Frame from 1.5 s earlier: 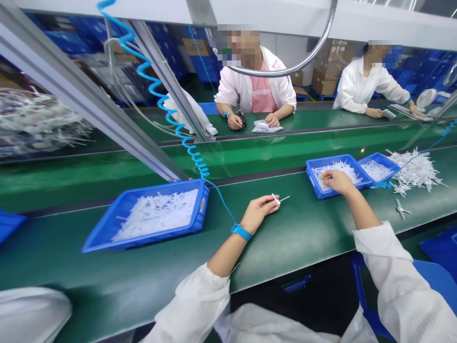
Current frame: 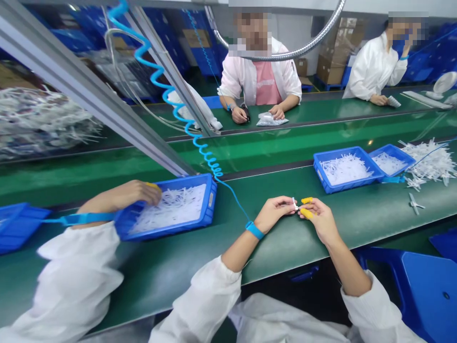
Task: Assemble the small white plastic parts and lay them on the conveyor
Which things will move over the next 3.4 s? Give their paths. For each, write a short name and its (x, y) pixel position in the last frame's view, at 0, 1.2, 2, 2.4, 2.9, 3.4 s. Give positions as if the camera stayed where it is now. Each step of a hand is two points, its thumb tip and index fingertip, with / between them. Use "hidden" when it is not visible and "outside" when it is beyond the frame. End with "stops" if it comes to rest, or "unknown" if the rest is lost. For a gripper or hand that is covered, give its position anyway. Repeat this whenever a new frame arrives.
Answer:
right hand: (301, 210)/(303, 202) (293, 212)/(298, 205) (299, 210)/(299, 208) stops

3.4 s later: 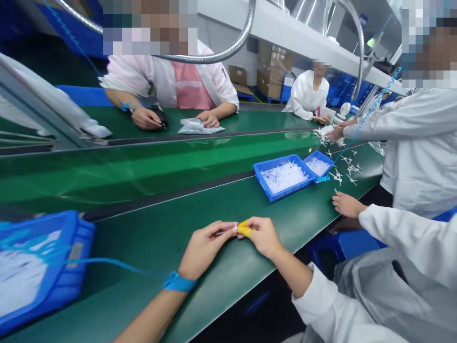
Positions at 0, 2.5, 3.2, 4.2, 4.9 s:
white plastic pronged assembly: (236, 229) (238, 225) (241, 220) stops
left hand: (236, 230)/(235, 228) (112, 226)/(119, 219) (239, 220)/(244, 220) (241, 221)/(245, 225) (241, 220)/(244, 224)
right hand: (232, 232)/(236, 231) (242, 223)/(246, 221) stops

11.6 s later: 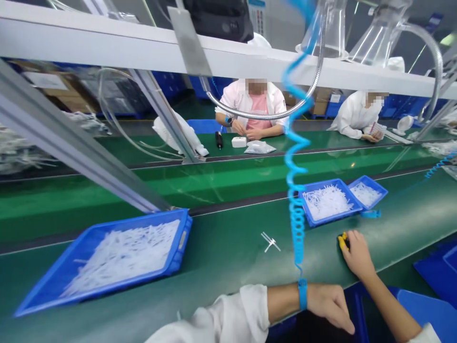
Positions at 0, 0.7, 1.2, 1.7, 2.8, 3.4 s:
white plastic pronged assembly: (192, 316) (192, 316) (192, 319) (195, 310) (197, 294) (195, 298)
left hand: outside/(338, 334) (321, 304)/(311, 320) (196, 333)/(198, 314) (196, 320)/(200, 315) (192, 314)/(198, 304) (194, 314)/(198, 302)
right hand: (343, 241)/(343, 240) (344, 237)/(344, 234) (344, 236)/(344, 232) (344, 236)/(345, 231) stops

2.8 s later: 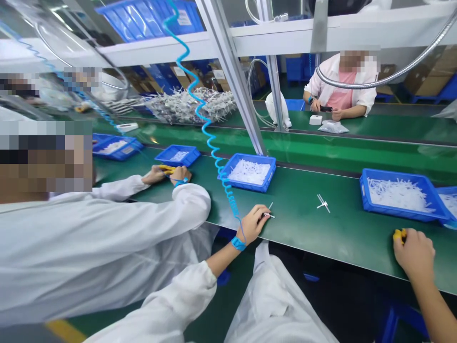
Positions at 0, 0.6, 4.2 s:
white plastic pronged assembly: (268, 212) (266, 214) (339, 222)
left hand: (268, 216)/(270, 214) (268, 216)/(271, 212) (331, 216)/(331, 212)
right hand: (400, 235)/(405, 234) (398, 234)/(405, 233) (347, 225)/(346, 223)

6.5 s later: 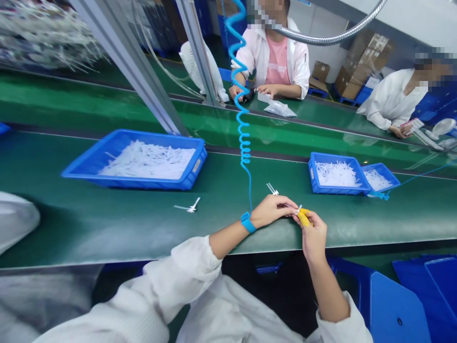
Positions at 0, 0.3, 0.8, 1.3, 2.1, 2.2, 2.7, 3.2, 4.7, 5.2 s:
white plastic pronged assembly: (298, 211) (297, 211) (296, 208) (298, 196) stops
white plastic pronged assembly: (191, 208) (191, 208) (191, 208) (200, 212) (289, 221) (291, 222) (294, 221) (294, 219) (289, 222) (289, 223)
left hand: (298, 211)/(298, 211) (298, 211)/(296, 213) (269, 200)/(275, 192) (203, 215)/(206, 206) (234, 186)/(234, 171) (195, 163)/(193, 151) (173, 169)/(172, 165) (168, 165)/(161, 168) (284, 222)/(281, 214) (285, 224)/(282, 217)
right hand: (299, 214)/(299, 211) (297, 213)/(298, 212) (299, 212)/(301, 204) (299, 217)/(298, 206) (291, 223)/(289, 222) (292, 223)/(290, 222) (295, 222)/(291, 221) (296, 221)/(291, 219) (291, 225)/(290, 224) (291, 226)/(291, 228)

